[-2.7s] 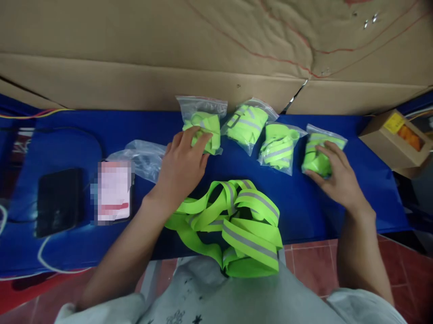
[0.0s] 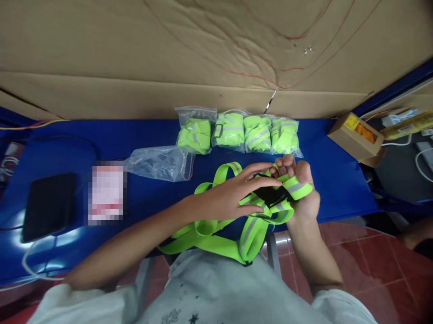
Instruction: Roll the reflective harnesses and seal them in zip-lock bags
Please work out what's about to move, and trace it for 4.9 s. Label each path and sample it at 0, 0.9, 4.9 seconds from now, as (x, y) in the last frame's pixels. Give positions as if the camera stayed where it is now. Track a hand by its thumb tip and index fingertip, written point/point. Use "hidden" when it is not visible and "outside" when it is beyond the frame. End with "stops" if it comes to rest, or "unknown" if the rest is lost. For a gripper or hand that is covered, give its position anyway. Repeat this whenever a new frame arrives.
neon green reflective harness: (247, 214) (182, 220) (234, 222)
left hand: (264, 206)/(280, 187) (215, 202)/(215, 191) (202, 199)/(199, 195)

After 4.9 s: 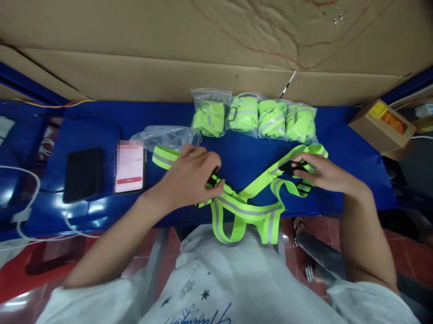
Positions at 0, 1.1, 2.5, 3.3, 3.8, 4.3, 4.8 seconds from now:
neon green reflective harness: (245, 198) (245, 199) (244, 197) (243, 193) (239, 173) (236, 188) (232, 182)
left hand: (215, 174)/(212, 171) (226, 179)/(231, 165) (234, 184)/(244, 169) (228, 197)/(233, 135) (216, 150)/(204, 63) (210, 184)/(250, 188) unknown

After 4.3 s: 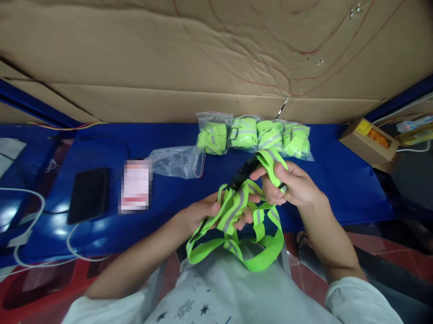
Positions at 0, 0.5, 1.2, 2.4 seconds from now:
neon green reflective harness: (244, 207) (238, 200) (239, 195) (241, 206)
right hand: (274, 165)/(251, 176) (253, 188)/(242, 192) (242, 190)/(234, 171) (254, 173)/(240, 164)

